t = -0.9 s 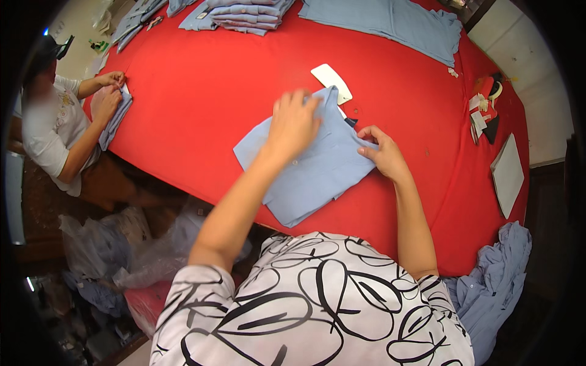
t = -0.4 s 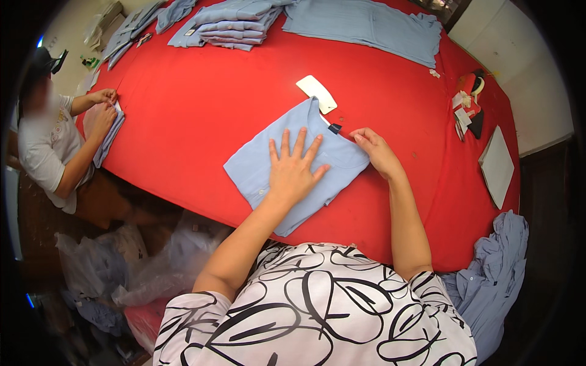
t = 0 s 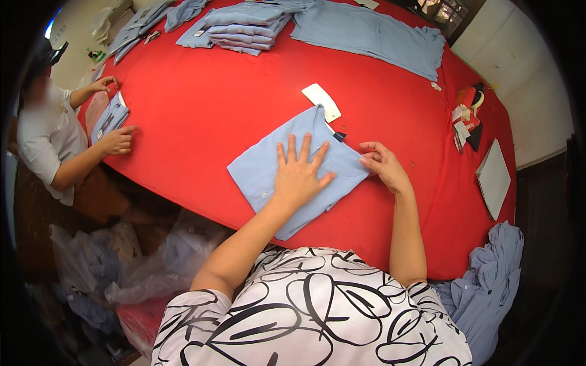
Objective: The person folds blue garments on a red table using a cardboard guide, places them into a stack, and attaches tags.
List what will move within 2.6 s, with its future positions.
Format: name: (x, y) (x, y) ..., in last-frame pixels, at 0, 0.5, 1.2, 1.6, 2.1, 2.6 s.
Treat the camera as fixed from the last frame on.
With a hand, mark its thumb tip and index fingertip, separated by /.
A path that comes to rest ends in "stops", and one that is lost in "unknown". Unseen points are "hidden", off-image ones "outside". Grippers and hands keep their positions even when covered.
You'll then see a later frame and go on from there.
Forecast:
folded light blue buttoned shirt: (299, 172) (300, 173) (300, 174) (298, 176) (292, 176) (224, 122)
left hand: (332, 174)/(326, 143) (328, 143)/(322, 122) (331, 138)/(327, 120) (338, 138)/(332, 115) (249, 197)/(247, 196) (186, 127)/(184, 126)
right hand: (361, 161)/(360, 148) (354, 162)/(354, 146) (357, 163)/(353, 155) (349, 155)/(350, 144) (343, 164)/(342, 153) (263, 116)/(266, 106)

